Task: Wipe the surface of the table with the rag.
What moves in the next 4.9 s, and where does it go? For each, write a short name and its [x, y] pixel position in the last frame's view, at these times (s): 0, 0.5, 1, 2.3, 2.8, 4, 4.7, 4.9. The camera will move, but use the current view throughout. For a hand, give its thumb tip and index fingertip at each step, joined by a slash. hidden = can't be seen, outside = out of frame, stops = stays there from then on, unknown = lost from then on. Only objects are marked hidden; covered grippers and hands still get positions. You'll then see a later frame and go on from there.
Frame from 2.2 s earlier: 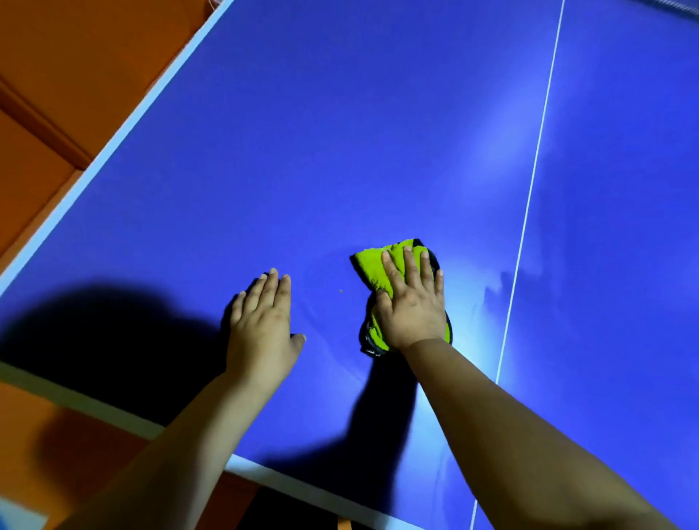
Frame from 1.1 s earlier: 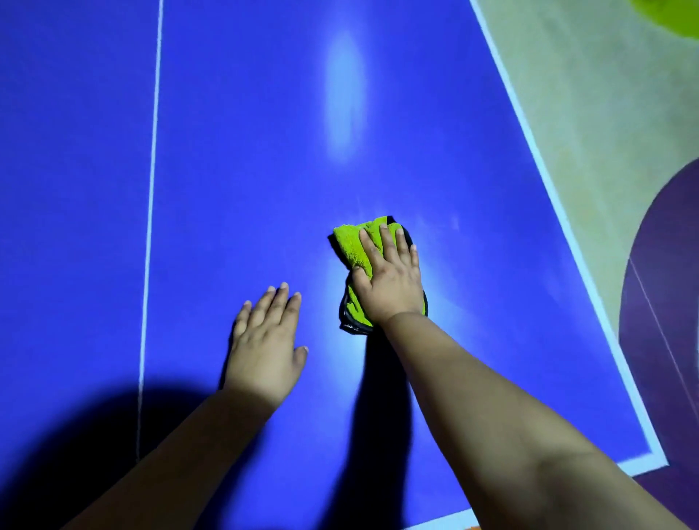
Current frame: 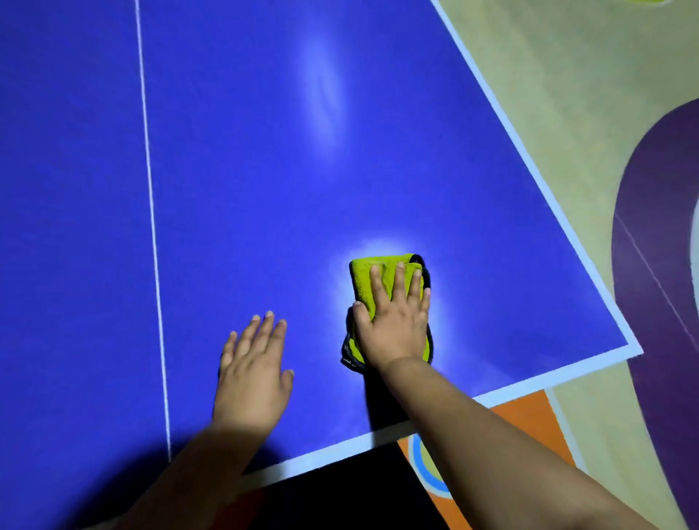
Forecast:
lime-green rag with black trim: [389, 309] [250, 444] [548, 375] outside outside outside outside outside
left hand: [284, 384]/[277, 331] [194, 515]/[182, 447] [440, 431]/[446, 372] outside outside outside outside outside
right hand: [360, 304]/[375, 266] [227, 474]/[213, 415] [537, 375]/[517, 326] outside outside outside outside outside

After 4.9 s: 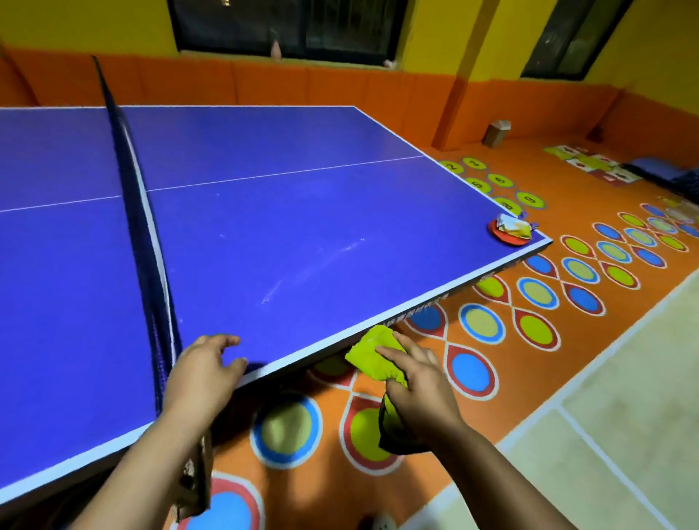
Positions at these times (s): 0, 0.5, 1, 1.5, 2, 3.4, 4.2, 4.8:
lime-green rag with black trim: [393, 386] [312, 308] [233, 346] [193, 329] [166, 254] [202, 247] [256, 346] [243, 249]
left hand: [238, 354]/[232, 336] [214, 357]/[210, 334] [161, 364]/[151, 361] [129, 334]/[128, 345] [132, 276]/[130, 274] [150, 254]/[142, 235] [191, 308]/[181, 308] [221, 258]/[203, 259]
right hand: [388, 375]/[370, 340] [305, 306]/[273, 302] [225, 367]/[197, 362] [179, 349]/[161, 349] [149, 259]/[133, 256] [187, 258]/[175, 251] [258, 365]/[235, 366] [233, 256]/[213, 252]

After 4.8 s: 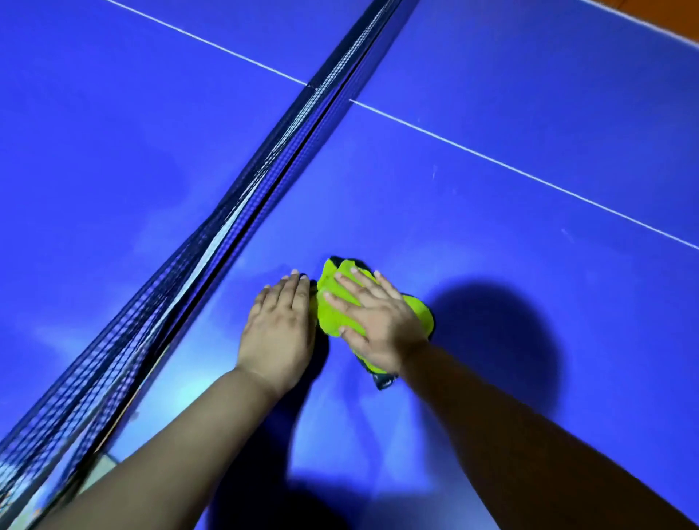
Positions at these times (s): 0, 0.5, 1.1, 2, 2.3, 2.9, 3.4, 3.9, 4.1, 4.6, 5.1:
lime-green rag with black trim: [371, 317] [412, 162] [465, 144] [437, 342] [396, 475] outside [482, 425] [512, 245] [525, 207] [584, 224] [565, 338]
left hand: [314, 323]/[301, 290] [372, 270]/[376, 215] [369, 268]/[373, 217] [347, 346]/[346, 289] [263, 485]/[261, 422] outside/[297, 528] [431, 436]/[423, 360] [495, 328]/[485, 254] [486, 319]/[486, 256] [490, 333]/[488, 259] [500, 336]/[497, 263]
right hand: [345, 319]/[331, 284] [391, 162]/[385, 136] [451, 132]/[465, 116] [410, 355]/[398, 314] [360, 489]/[353, 434] outside [458, 423]/[442, 374] [491, 245]/[487, 213] [501, 206]/[503, 177] [560, 226]/[562, 197] [543, 345]/[536, 304]

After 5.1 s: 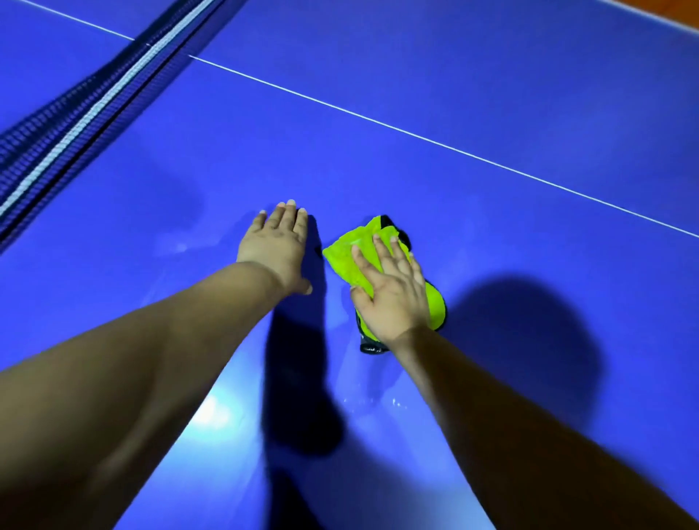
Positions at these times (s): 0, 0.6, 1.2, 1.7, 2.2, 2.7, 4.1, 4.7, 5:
lime-green rag with black trim: [383, 281] [276, 527] outside [412, 371] [453, 206] [516, 178] outside outside [552, 522]
left hand: [312, 283]/[303, 205] [161, 503]/[195, 441] outside [334, 370]/[334, 314] [417, 307]/[404, 236] [407, 307]/[402, 239] outside outside [480, 475]/[457, 403]
right hand: [357, 289]/[355, 248] outside/[234, 479] outside [388, 369]/[379, 319] [431, 208]/[428, 176] [496, 182]/[491, 153] outside outside outside/[497, 475]

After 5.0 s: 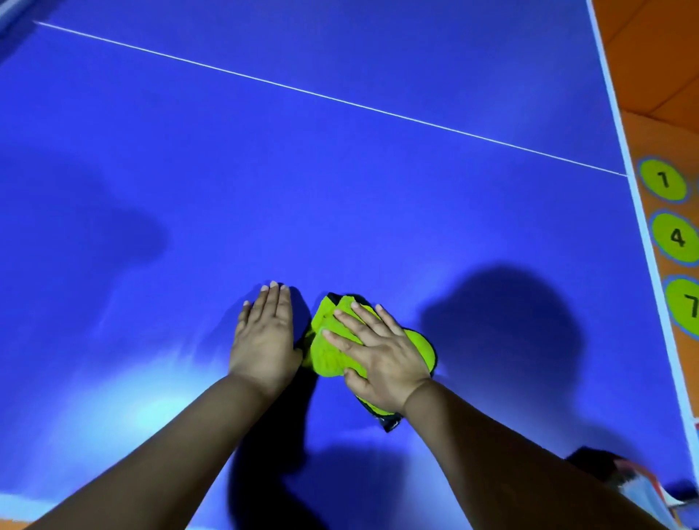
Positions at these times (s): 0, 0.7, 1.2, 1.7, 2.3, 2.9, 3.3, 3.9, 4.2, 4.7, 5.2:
lime-green rag with black trim: [368, 355] [389, 149] [454, 142] [442, 237] [425, 420] [450, 519] [471, 327] [479, 172] [503, 162] [524, 242] [527, 367]
left hand: [304, 326]/[280, 274] [366, 224]/[341, 177] [362, 234]/[335, 189] [371, 230]/[342, 186] [345, 396]/[337, 351] [355, 454]/[356, 402] [423, 341]/[399, 293] [449, 283]/[439, 224] [452, 293]/[439, 227] [456, 297]/[438, 231] [457, 335]/[446, 293]
right hand: [346, 367]/[325, 329] [373, 151]/[363, 125] [438, 147]/[428, 123] [424, 249]/[411, 218] [398, 436]/[388, 389] [425, 526]/[404, 472] [454, 329]/[437, 293] [465, 173]/[456, 148] [488, 163]/[482, 138] [505, 255]/[495, 223] [508, 378]/[491, 330]

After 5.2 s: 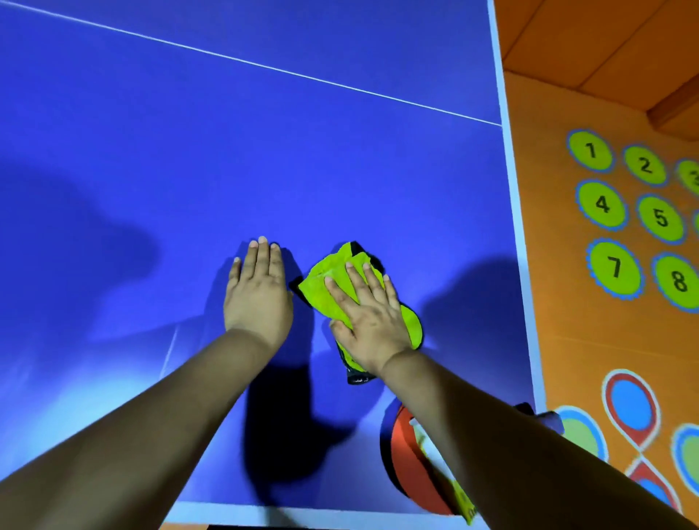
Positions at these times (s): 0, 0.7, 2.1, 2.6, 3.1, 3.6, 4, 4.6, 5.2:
lime-green rag with black trim: [359, 309] [396, 233] [442, 272] [462, 243] [482, 139] [496, 210] [503, 298] [402, 303] [217, 289]
left hand: [285, 280]/[269, 236] [359, 243]/[325, 196] [382, 245]/[363, 183] [384, 244]/[366, 183] [382, 242]/[367, 180] [382, 244]/[364, 183] [389, 236]/[371, 179] [194, 306]/[188, 257] [111, 310]/[111, 278]
right hand: [335, 321]/[327, 276] [381, 237]/[364, 201] [426, 289]/[411, 264] [450, 253]/[430, 231] [464, 136]/[463, 117] [478, 209]/[478, 188] [476, 291]/[485, 267] [375, 286]/[408, 262] [193, 291]/[191, 252]

